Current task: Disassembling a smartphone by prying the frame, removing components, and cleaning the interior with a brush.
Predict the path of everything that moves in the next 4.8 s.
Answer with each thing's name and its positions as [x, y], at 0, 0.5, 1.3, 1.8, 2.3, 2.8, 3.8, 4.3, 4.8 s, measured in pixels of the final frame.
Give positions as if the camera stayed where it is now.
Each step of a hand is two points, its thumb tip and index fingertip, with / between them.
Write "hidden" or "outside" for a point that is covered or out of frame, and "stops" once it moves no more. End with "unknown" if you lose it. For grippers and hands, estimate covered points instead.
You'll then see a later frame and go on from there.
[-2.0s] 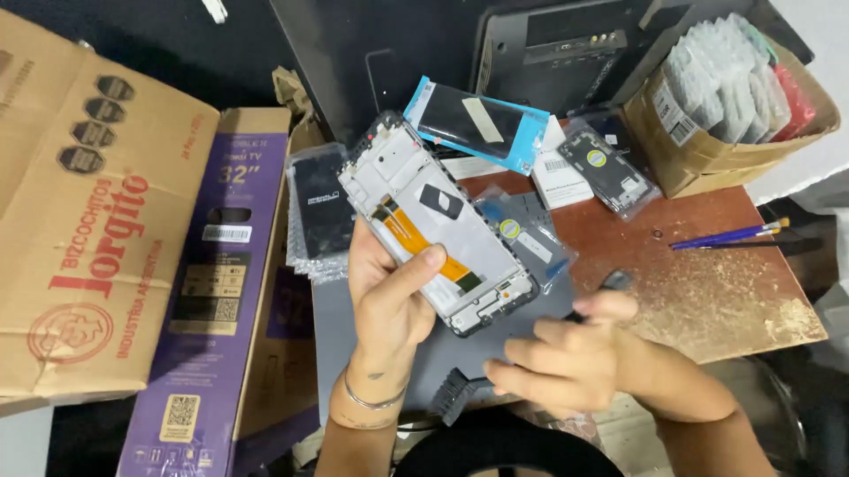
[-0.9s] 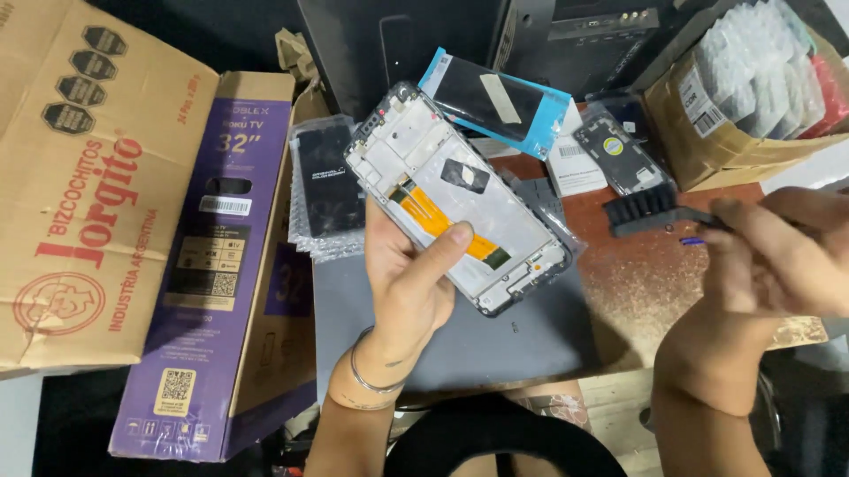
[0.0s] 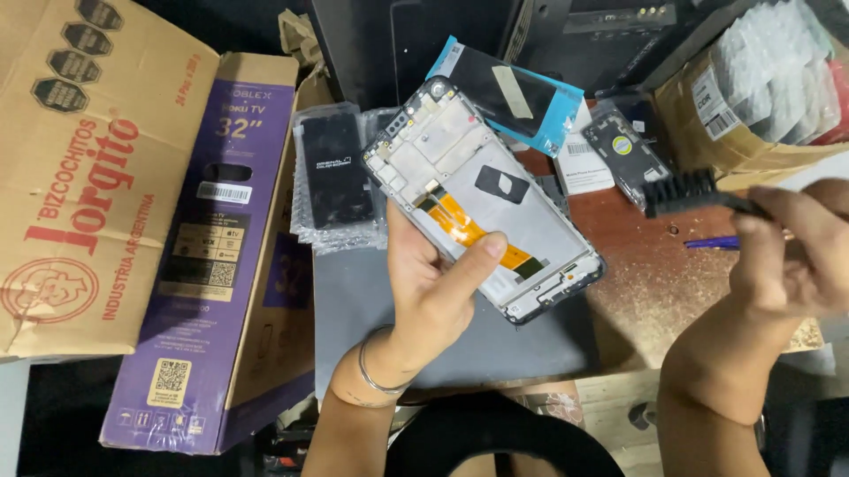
smartphone frame with orange flex cable: [482, 200] [483, 188] [480, 179] [466, 193] [422, 175] [451, 212] [559, 210] [590, 219] [591, 223]
black cleaning brush: [734, 201] [664, 275] [595, 294] [677, 176] [523, 282] [523, 282] [523, 282] hidden hidden
metal tweezers: hidden hidden hidden hidden hidden hidden [782, 247] [792, 271] [785, 272]
clear plastic parts bag with blue tabs: [567, 221] [567, 221] [567, 221] [567, 221] [567, 221] [527, 222] [562, 193] stops
left hand: [497, 237]/[447, 165] [498, 227]/[449, 162] [497, 213]/[440, 149] [477, 215]/[423, 137] [427, 200]/[378, 113] [461, 220]/[440, 142] [541, 224]/[549, 192] [550, 209]/[599, 203] [547, 213]/[596, 206]
right hand: [733, 218]/[747, 197] [675, 312]/[641, 274] [648, 401]/[647, 237] [670, 191]/[678, 170] [492, 252]/[494, 230] [508, 215]/[512, 205] [817, 261]/[807, 240] [826, 286]/[824, 277] [823, 297]/[822, 284]

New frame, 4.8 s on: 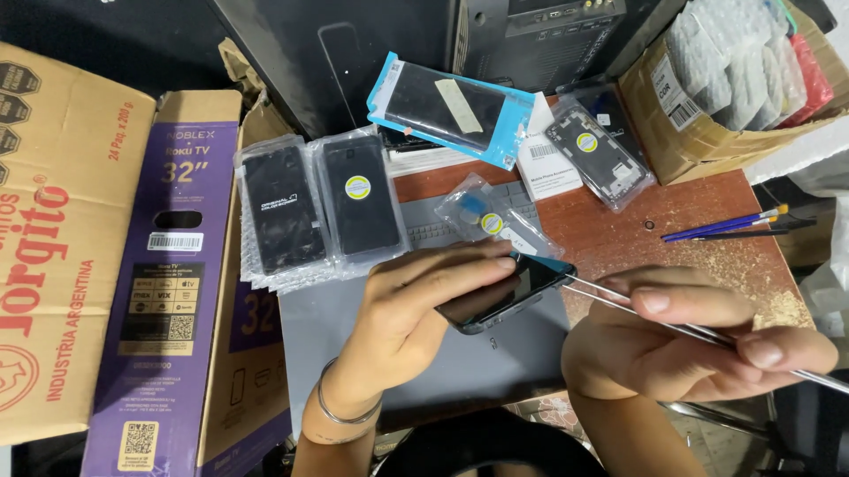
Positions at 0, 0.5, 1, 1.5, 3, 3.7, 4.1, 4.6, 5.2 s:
smartphone frame with orange flex cable: [497, 288] [499, 290] [505, 289] [505, 295] [525, 298] [529, 301] [478, 283] [378, 274] [395, 285]
black cleaning brush: hidden hidden hidden hidden hidden hidden hidden [423, 321] [558, 298]
metal tweezers: [703, 331] [702, 313] [702, 317] [708, 317] [690, 312] [681, 329] hidden hidden hidden
left hand: [448, 282]/[504, 266] [446, 283]/[504, 269] [458, 278]/[508, 269] [453, 291]/[503, 273] [467, 289]/[518, 282] [467, 298]/[519, 287] [432, 290]/[471, 268] [365, 285]/[371, 240] [363, 278]/[426, 271]
right hand: [740, 365]/[743, 344] [746, 333]/[747, 313] [746, 342]/[737, 315] [744, 338]/[750, 326] [723, 321]/[730, 318] [696, 344]/[722, 338] [689, 266]/[710, 273] [443, 314]/[444, 307] [618, 323]/[568, 284]

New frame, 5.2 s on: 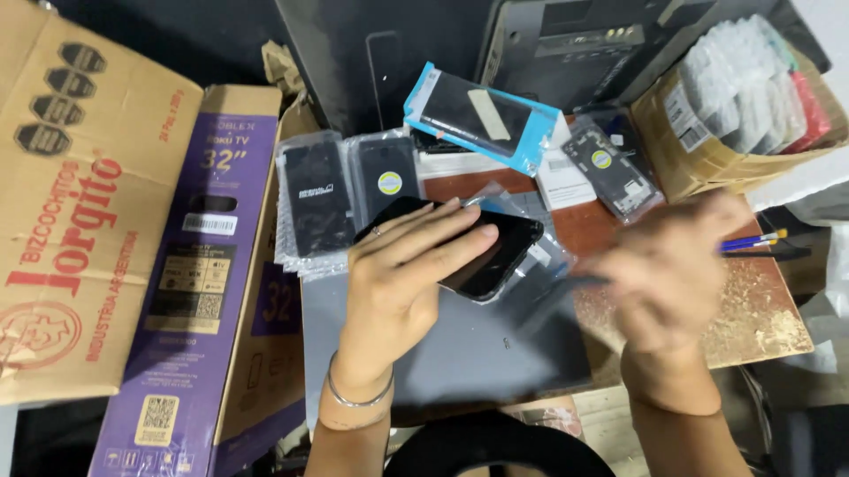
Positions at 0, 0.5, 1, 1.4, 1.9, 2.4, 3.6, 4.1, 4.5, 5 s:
smartphone frame with orange flex cable: [458, 246] [463, 240] [447, 239] [444, 255] [441, 254] [434, 262] [437, 281] [441, 269] [469, 274] [495, 265]
black cleaning brush: [590, 281] [545, 315] [566, 309] [615, 196] [621, 191] [609, 185] [551, 295] [555, 318] [578, 311] [530, 338]
left hand: [427, 240]/[488, 234] [443, 245]/[502, 228] [428, 240]/[491, 224] [424, 254]/[483, 234] [420, 248]/[478, 232] [412, 273]/[459, 241] [426, 260]/[429, 214] [439, 272]/[432, 223] [466, 267]/[463, 204] [485, 287]/[481, 233]
right hand: [659, 288]/[604, 264] [587, 316]/[553, 300] [600, 292]/[571, 289] [637, 200]/[616, 204] [637, 194]/[613, 200] [616, 187]/[599, 188] [563, 312]/[548, 287] [566, 330]/[557, 315] [538, 321]/[574, 270] [519, 295]/[526, 284]

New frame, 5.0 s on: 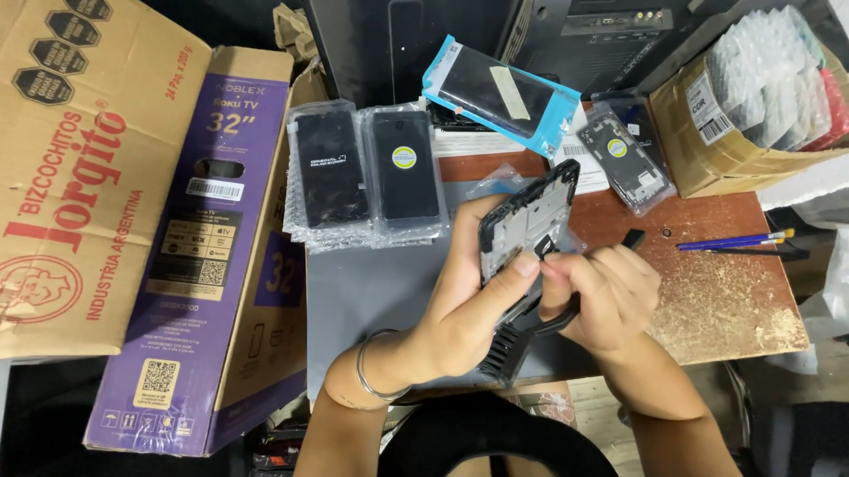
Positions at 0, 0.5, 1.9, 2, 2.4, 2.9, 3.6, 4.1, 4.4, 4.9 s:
smartphone frame with orange flex cable: [528, 241] [560, 259] [542, 236] [561, 236] [508, 244] [546, 238] [524, 269] [519, 277] stops
black cleaning brush: [557, 318] [630, 312] [591, 260] [671, 245] [583, 321] [604, 329] [555, 325] [544, 335] stops
left hand: [524, 261]/[518, 206] [559, 285]/[559, 231] [547, 260]/[542, 206] [558, 260]/[560, 218] [510, 236]/[498, 175] [583, 246]/[590, 234] [542, 263]/[541, 260] [527, 277]/[525, 278] [525, 277]/[522, 279] [520, 273]/[517, 275]
right hand: [550, 274]/[554, 264] [672, 229]/[665, 241] [600, 248]/[587, 244] [722, 214]/[687, 213] [551, 279]/[552, 290] [572, 285]/[585, 308] [541, 298]/[554, 321] [536, 311]/[543, 324] stops

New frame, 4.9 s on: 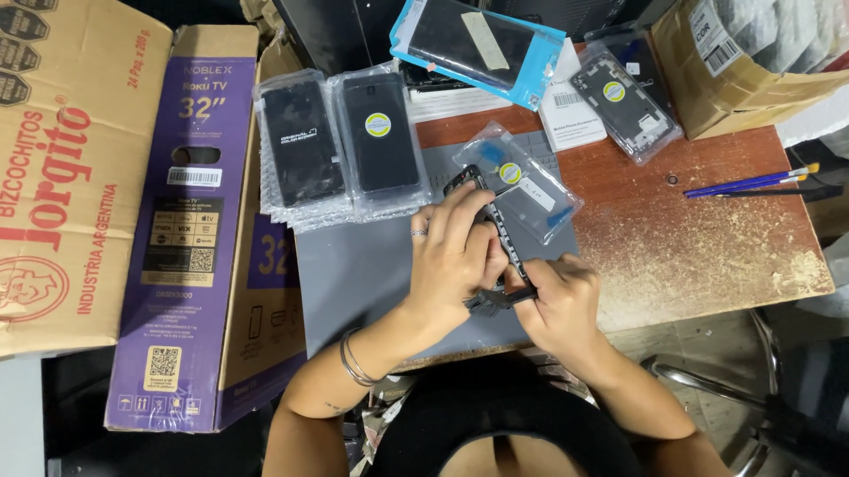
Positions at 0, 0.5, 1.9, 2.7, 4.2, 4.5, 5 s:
smartphone frame with orange flex cable: [491, 238] [499, 240] [490, 238] [496, 255] [541, 210] [566, 200] [557, 206]
black cleaning brush: [520, 295] [545, 294] [537, 291] [566, 310] [593, 330] [610, 319] [609, 321]
left hand: [490, 234]/[488, 237] [485, 230]/[491, 222] [503, 236]/[495, 235] [519, 282]/[525, 257] [540, 257]/[531, 202] [541, 286]/[538, 179] [494, 323]/[532, 219]
right hand: [513, 271]/[521, 287] [523, 277]/[528, 288] [513, 274]/[523, 291] [531, 286]/[544, 312] [562, 271]/[554, 281] [577, 266]/[557, 252] [576, 273]/[565, 283]

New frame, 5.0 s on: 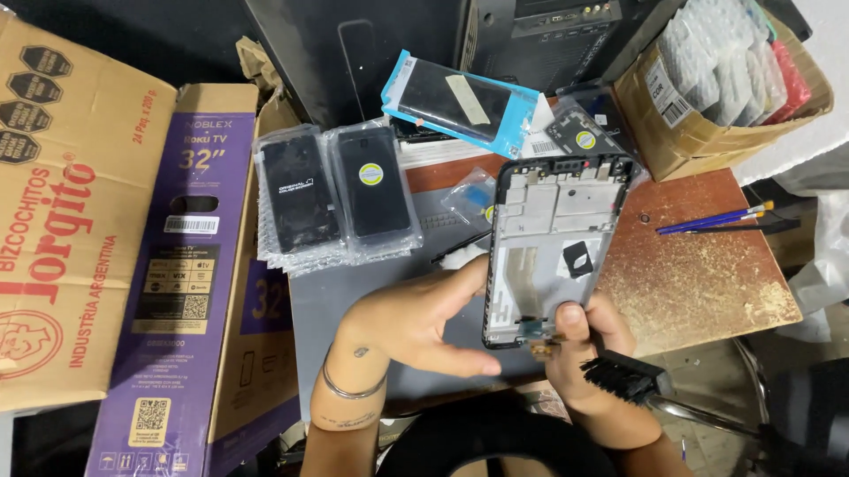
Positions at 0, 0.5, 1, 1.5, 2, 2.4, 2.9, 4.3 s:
smartphone frame with orange flex cable: [550, 252] [520, 280] [517, 286] [366, 239] [342, 233] [371, 243] [493, 259] [527, 267]
black cleaning brush: [608, 363] [584, 397] [565, 388] [498, 313] [476, 280] stops
clear plastic parts bag with blue tabs: [478, 205] [478, 205] [478, 205] [478, 205] [500, 216] [505, 201] stops
white cotton wad: [463, 258] [463, 258] [463, 258] [463, 258] [464, 194] [470, 188] [479, 178] [479, 178]
left hand: [499, 365]/[530, 266] [518, 301]/[525, 288] [512, 309]/[559, 279] [389, 264]/[391, 190] [399, 250]/[357, 177] [408, 250]/[413, 196] [496, 283]/[514, 231] [519, 287]/[523, 230]
right hand: [571, 314]/[560, 322] [546, 334]/[542, 348] [537, 335]/[526, 337] [477, 334]/[492, 299] [478, 244]/[476, 234] [495, 225]/[492, 218] [650, 282]/[675, 276] [664, 284]/[689, 278]

